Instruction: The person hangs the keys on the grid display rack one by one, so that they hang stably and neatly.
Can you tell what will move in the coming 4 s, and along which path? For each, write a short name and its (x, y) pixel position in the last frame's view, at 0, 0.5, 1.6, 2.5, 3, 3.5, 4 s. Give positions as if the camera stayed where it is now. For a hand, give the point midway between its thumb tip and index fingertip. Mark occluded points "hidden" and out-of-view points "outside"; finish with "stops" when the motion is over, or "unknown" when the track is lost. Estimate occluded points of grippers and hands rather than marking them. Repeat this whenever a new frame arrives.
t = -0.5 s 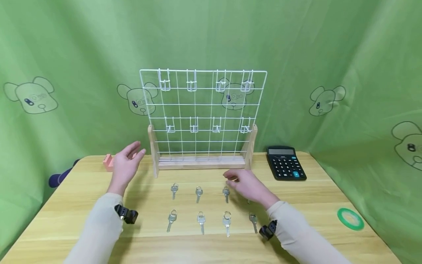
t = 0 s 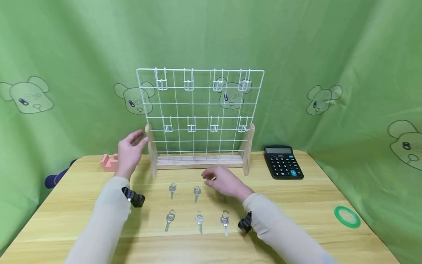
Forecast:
right hand: (214, 178) (195, 181) (185, 180) (186, 182) (186, 183) (186, 180) (181, 178)

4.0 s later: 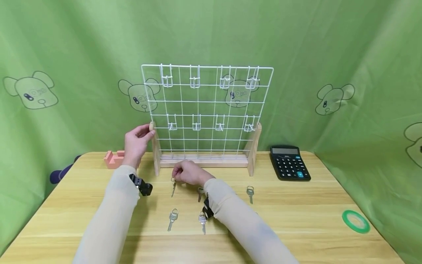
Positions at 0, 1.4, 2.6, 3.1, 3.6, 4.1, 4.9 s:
silver key with ring: (174, 186) (179, 169) (175, 157) (176, 149) (178, 138) (176, 130) (173, 116)
right hand: (185, 177) (189, 163) (186, 150) (186, 141) (188, 130) (187, 124) (182, 108)

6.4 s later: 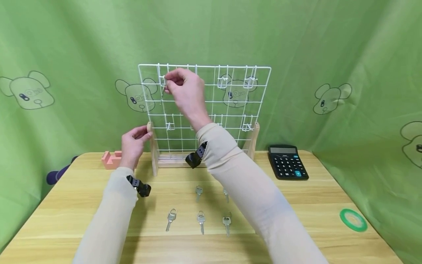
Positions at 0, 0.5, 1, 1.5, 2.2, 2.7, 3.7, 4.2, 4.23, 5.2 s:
right hand: (177, 82) (176, 79) (174, 79) (178, 85) (184, 111) (191, 135) (202, 160) (208, 172) (208, 173) (210, 182)

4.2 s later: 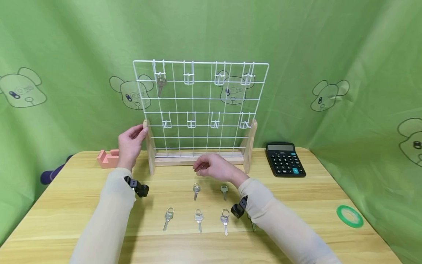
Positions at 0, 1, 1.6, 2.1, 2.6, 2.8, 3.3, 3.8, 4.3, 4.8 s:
silver key with ring: (196, 191) (196, 191) (196, 190) (197, 191) (197, 189) (196, 187) (196, 186) (197, 182) stops
right hand: (206, 171) (208, 180) (209, 183) (209, 182) (208, 180) (206, 178) (205, 177) (206, 175) (206, 173) (206, 171)

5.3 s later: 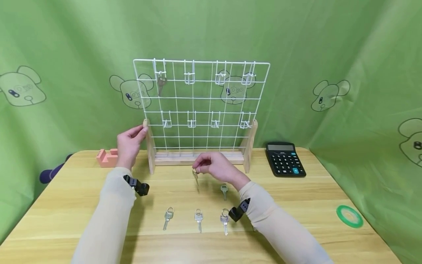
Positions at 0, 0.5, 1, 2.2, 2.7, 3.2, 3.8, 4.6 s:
silver key with ring: (196, 179) (196, 174) (196, 170) (195, 156) (195, 147) (195, 138) (196, 127) (195, 112)
right hand: (206, 169) (206, 165) (206, 163) (206, 147) (206, 138) (206, 128) (207, 117) (206, 100)

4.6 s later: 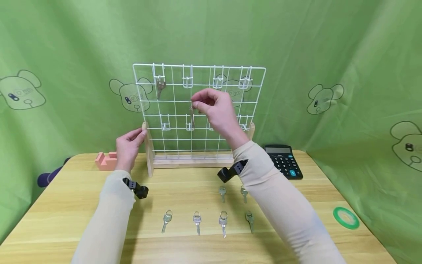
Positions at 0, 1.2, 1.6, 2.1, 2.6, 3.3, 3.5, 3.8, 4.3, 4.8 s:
silver key with ring: (193, 115) (191, 92) (188, 90) stops
right hand: (204, 103) (202, 83) (201, 79) (200, 80) (204, 90) (211, 113) (212, 120) (215, 128) (224, 141) (231, 154)

